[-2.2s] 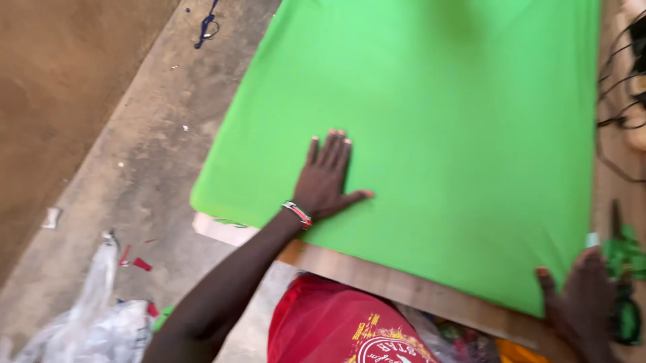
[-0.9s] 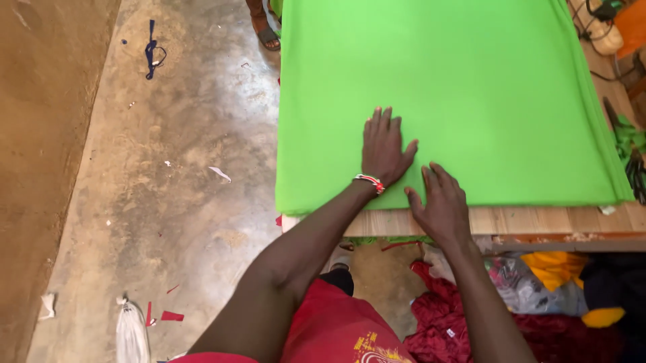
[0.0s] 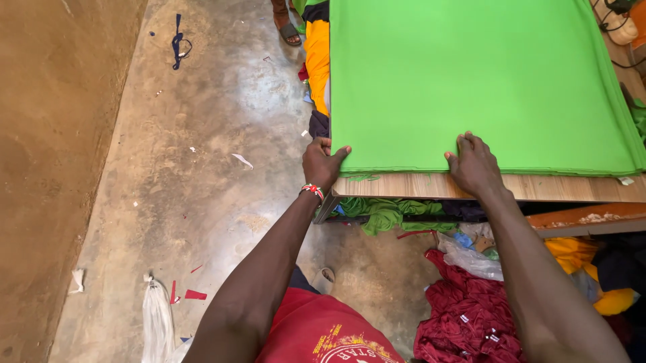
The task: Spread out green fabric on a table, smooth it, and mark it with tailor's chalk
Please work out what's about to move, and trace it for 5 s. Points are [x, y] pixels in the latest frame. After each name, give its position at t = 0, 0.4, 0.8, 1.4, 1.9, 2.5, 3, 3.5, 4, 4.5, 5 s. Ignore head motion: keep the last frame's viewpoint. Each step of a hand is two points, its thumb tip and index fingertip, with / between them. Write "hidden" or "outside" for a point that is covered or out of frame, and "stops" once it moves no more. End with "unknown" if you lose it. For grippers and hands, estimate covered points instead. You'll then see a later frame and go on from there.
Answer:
green fabric sheet: hidden hidden hidden hidden hidden outside outside [167, 67] [115, 102] [156, 206] [147, 252]
left hand: [349, 150]/[334, 146] [350, 148]/[331, 155] [348, 156]/[332, 158] [296, 164]/[294, 169] [208, 192]/[205, 195] [181, 192]/[181, 197] [68, 117]/[104, 129] [176, 150]/[178, 125] [187, 194]/[189, 184] [153, 234]/[145, 239] [50, 302]/[41, 313]
right hand: [448, 153]/[460, 137] [440, 151]/[451, 152] [336, 131]/[368, 116] [337, 134]/[364, 118] [337, 135]/[363, 116] [315, 124]/[330, 116] [184, 57]/[192, 69] [214, 119]/[220, 129] [187, 235]/[206, 209] [271, 270]/[274, 264] [342, 322]/[345, 302]

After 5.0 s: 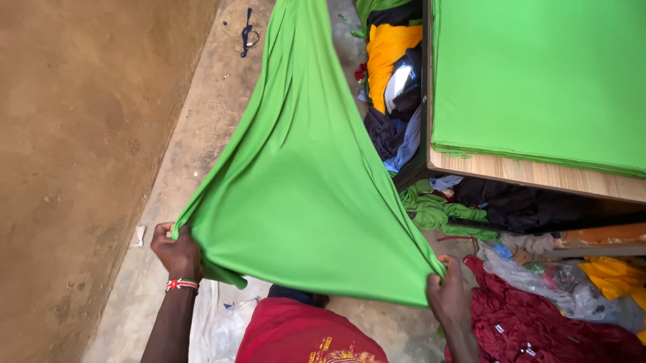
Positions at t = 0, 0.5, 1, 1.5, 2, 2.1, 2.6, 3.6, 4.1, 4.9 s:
green fabric sheet: [305, 176] [315, 161] [252, 103] [242, 108] [231, 113] [233, 114] [259, 104] [249, 147] [231, 152] [169, 133]
left hand: [182, 224]/[177, 231] [214, 223]/[208, 212] [278, 217]/[279, 215] [258, 226]/[255, 223] [259, 222]/[243, 225] [260, 222]/[248, 225] [247, 219]/[257, 211] [190, 221]/[184, 211] [247, 226]/[248, 219] [226, 217]/[226, 228]
right hand: [438, 278]/[440, 261] [412, 258]/[401, 261] [252, 256]/[267, 264] [243, 254]/[266, 257] [246, 251]/[269, 255] [248, 251]/[266, 256] [284, 226]/[283, 232] [388, 277]/[391, 269] [288, 232]/[282, 230] [235, 240]/[243, 236]

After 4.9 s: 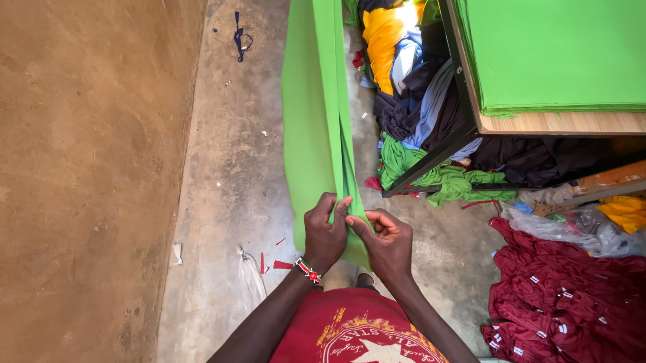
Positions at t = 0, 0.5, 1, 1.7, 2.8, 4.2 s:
green fabric sheet: [318, 121] [325, 122] [328, 114] [319, 122] [324, 114] [319, 85]
left hand: [344, 200]/[343, 211] [339, 203]/[340, 213] [336, 209]/[337, 215] [333, 221]/[335, 225] [342, 225]/[340, 230] [332, 185]/[331, 191]
right hand: [354, 221]/[358, 217] [348, 214]/[352, 209] [340, 226]/[345, 222] [339, 241]/[340, 233] [341, 245]/[340, 243] [334, 180]/[329, 161]

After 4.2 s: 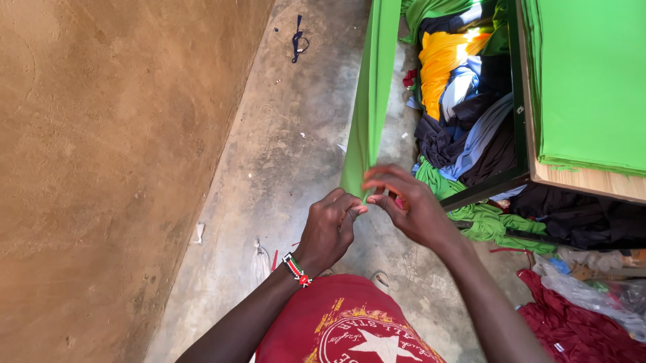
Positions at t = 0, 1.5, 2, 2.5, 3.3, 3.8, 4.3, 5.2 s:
green fabric sheet: [371, 106] hidden [349, 48] [491, 87] outside outside outside outside
right hand: [367, 202]/[366, 182] [395, 133]/[370, 147] [417, 158]/[410, 166] outside outside outside outside outside

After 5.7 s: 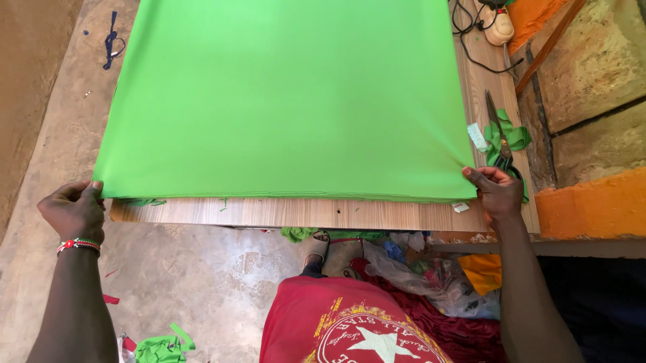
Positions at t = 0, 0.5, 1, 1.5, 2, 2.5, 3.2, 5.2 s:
green fabric sheet: [288, 101] [290, 107] [294, 111] [299, 102] [296, 103] [291, 88] [292, 83] outside
left hand: [100, 181]/[97, 185] [101, 182]/[96, 188] [100, 185]/[98, 187] [99, 188]/[98, 188] [99, 191]/[98, 190] [92, 196]/[101, 192] [421, 147]/[427, 113] outside
right hand: [467, 170]/[473, 172] [468, 172]/[475, 172] [468, 173]/[476, 175] [474, 183]/[481, 182] [474, 186]/[483, 188] [470, 189]/[476, 194] [467, 186]/[475, 194] [479, 13]/[475, 13]

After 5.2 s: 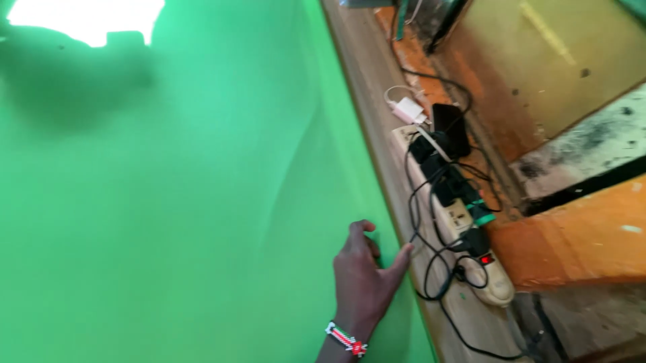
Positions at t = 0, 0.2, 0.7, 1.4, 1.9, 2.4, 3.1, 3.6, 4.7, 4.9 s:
green fabric sheet: [192, 187] [180, 193] [209, 213] [214, 212] [209, 222] [201, 226] [205, 275] [189, 215] [205, 184] [202, 184]
left hand: [409, 248]/[377, 234] [403, 254]/[378, 253] [372, 252]/[368, 260] [382, 250]/[368, 257] [376, 248]/[367, 259] [378, 248]/[366, 254] [370, 236]/[359, 246] [370, 240]/[362, 247] [369, 239]/[364, 254] [370, 238]/[365, 254]
right hand: [464, 344]/[453, 321] [396, 241]/[386, 233] [376, 192]/[375, 189] [373, 192]/[371, 193] [370, 201]/[382, 202] [388, 208]/[389, 205] [439, 342]/[438, 332] [371, 178]/[366, 178] [351, 138]/[357, 130] [351, 139]/[360, 142]

